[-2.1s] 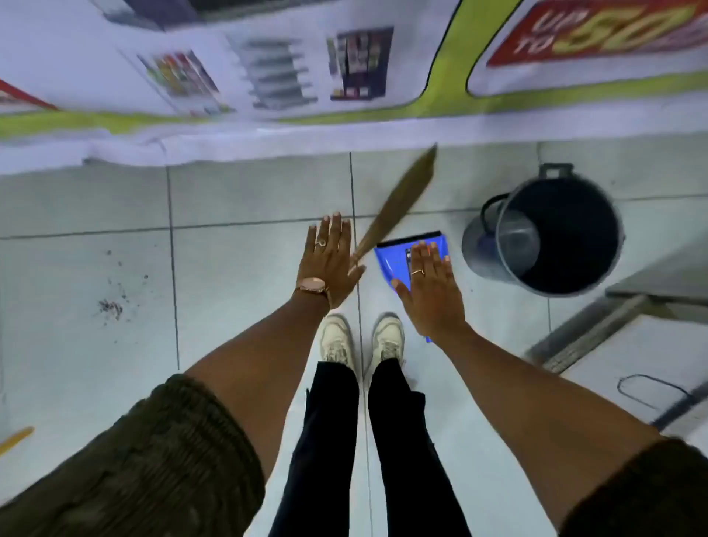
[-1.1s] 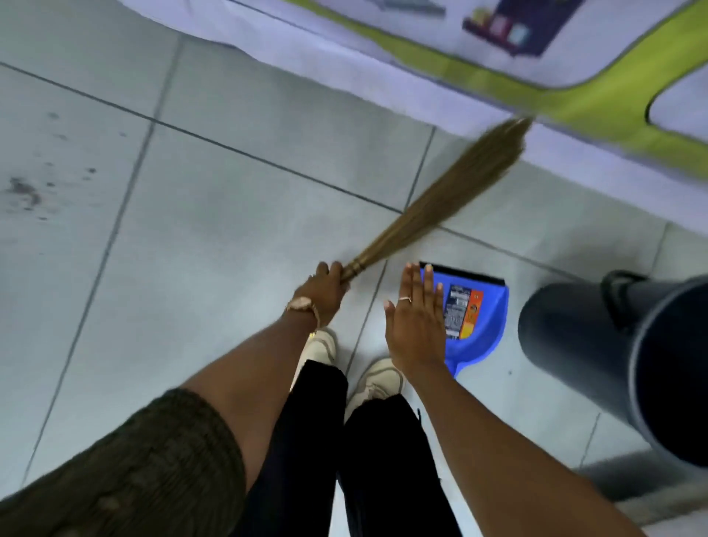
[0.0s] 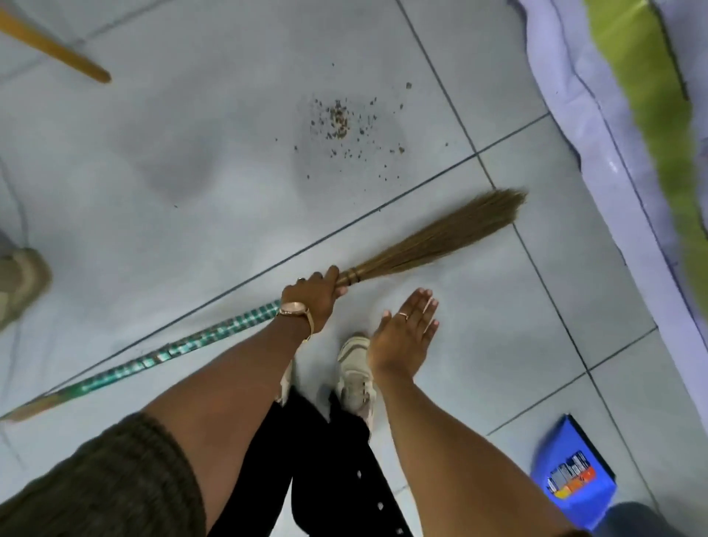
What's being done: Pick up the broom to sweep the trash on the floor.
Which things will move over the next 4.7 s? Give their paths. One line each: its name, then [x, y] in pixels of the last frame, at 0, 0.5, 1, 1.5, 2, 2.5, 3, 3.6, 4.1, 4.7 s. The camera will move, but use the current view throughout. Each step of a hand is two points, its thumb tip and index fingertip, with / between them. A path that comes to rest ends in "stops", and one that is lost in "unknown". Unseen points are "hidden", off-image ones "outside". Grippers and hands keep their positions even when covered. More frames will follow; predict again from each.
grass broom with green checked handle: [354, 275] [322, 224] [282, 194] [164, 249] [243, 275] [278, 209] [258, 120] [256, 199] [298, 259] [320, 242]
small pile of brown crumbs: [340, 121] [340, 121] [327, 111] [329, 123] [329, 123] [337, 125] [342, 123] [349, 155] [338, 179] [338, 179]
left hand: [345, 286]/[331, 280] [317, 233]/[308, 227] [277, 201]/[264, 207] [163, 272]/[168, 264] [243, 291]/[243, 293] [271, 220]/[269, 227] [254, 130]/[241, 129] [243, 214]/[241, 210] [294, 274]/[284, 268] [312, 255]/[306, 245]
right hand: [392, 311]/[424, 292] [377, 224]/[411, 211] [360, 215]/[394, 191] [324, 236]/[353, 209] [327, 245]/[352, 221] [345, 227]/[371, 204] [351, 208]/[377, 188] [351, 243]/[376, 217] [358, 280]/[387, 256] [356, 289]/[381, 265]

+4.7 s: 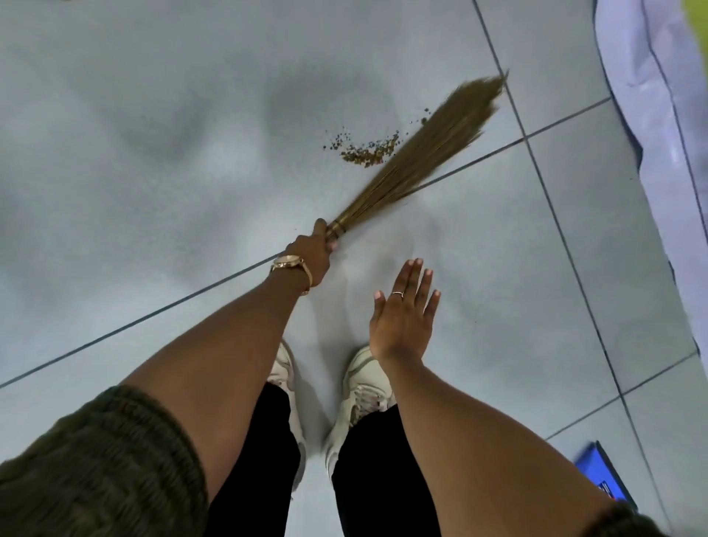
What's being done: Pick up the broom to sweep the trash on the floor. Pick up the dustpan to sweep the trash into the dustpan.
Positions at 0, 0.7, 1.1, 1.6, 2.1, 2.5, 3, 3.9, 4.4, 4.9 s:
grass broom with green checked handle: [337, 228] [232, 305] [235, 226] [260, 216] [380, 307] outside [591, 464] [648, 464] [168, 351] [344, 309]
blue plastic dustpan: [601, 483] [601, 483] [601, 483] [601, 483] [601, 483] [601, 483] [591, 510] [587, 425] [506, 290] [481, 236]
small pile of brown crumbs: [368, 153] [368, 153] [347, 128] [352, 113] stops
left hand: [328, 243]/[319, 231] [219, 320]/[211, 314] [217, 241]/[216, 225] [249, 232]/[237, 223] [355, 337]/[343, 347] outside/[674, 517] [592, 479]/[567, 457] [668, 502]/[613, 466] [176, 431]/[98, 291] [361, 335]/[330, 295]
right hand: [383, 290]/[415, 262] [340, 321]/[370, 289] [335, 272]/[362, 241] [356, 256]/[395, 218] [534, 482]/[555, 422] outside outside outside outside [631, 280]/[603, 261]

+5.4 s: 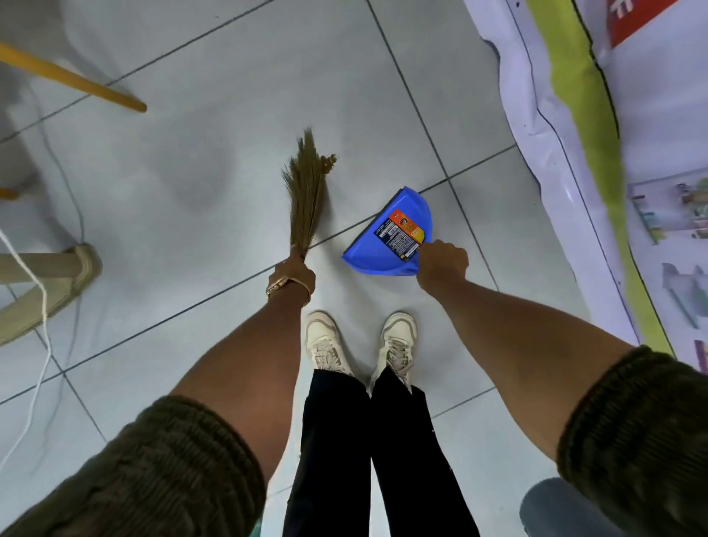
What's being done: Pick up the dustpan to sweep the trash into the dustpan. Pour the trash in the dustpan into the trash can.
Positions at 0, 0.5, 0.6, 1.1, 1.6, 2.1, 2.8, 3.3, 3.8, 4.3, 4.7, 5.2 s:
grass broom with green checked handle: [298, 251] [247, 227] [248, 218] [266, 234] [248, 248] [268, 252] [267, 284] [274, 307] [375, 284] outside outside outside
blue plastic dustpan: [397, 236] [377, 236] [374, 229] [363, 204] [366, 205] [364, 216] [368, 218] [385, 225] [500, 272] outside outside outside
small pile of brown crumbs: [327, 164] [330, 168] [330, 168] [330, 168] [342, 187] [354, 204] [357, 208] [380, 213] [551, 283] outside outside hidden
left hand: [301, 269]/[294, 245] [247, 246]/[241, 214] [248, 237]/[243, 209] [258, 253]/[263, 228] [236, 263]/[247, 238] [262, 267]/[263, 242] [261, 301]/[263, 274] [271, 328]/[268, 287] [362, 311]/[379, 263] outside/[658, 533] outside outside
right hand: [427, 270]/[427, 258] [397, 264]/[402, 254] [388, 260]/[395, 249] [389, 244]/[392, 233] [390, 243]/[394, 233] [388, 263]/[394, 252] [389, 265]/[396, 253] [411, 279]/[416, 269] [510, 393]/[525, 379] outside outside outside

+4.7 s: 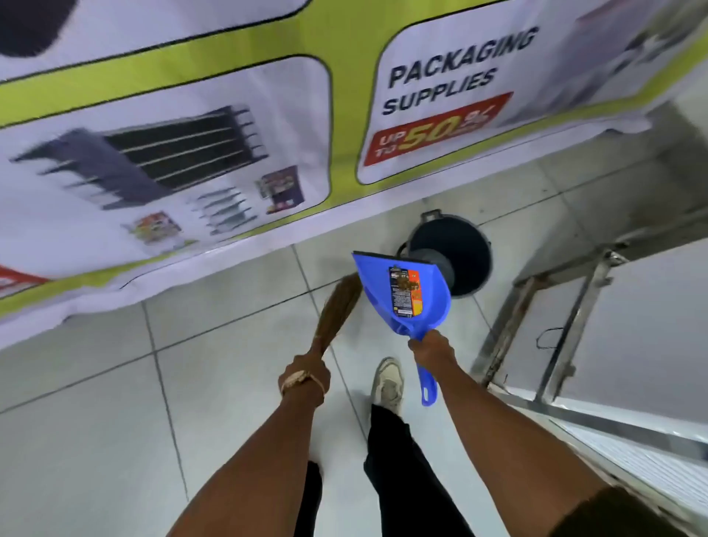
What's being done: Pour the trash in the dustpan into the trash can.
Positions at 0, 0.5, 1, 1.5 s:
grass broom with green checked handle: [317, 349] [377, 311] [369, 305] [316, 325]
blue plastic dustpan: [405, 293] [452, 271] [462, 253] [388, 313]
left hand: [319, 360]/[319, 332] [379, 319]/[375, 299] [372, 310]/[366, 290] [316, 337]/[309, 334]
right hand: [412, 343]/[422, 343] [476, 286]/[470, 297] [474, 291]/[463, 303] [413, 363]/[417, 353]

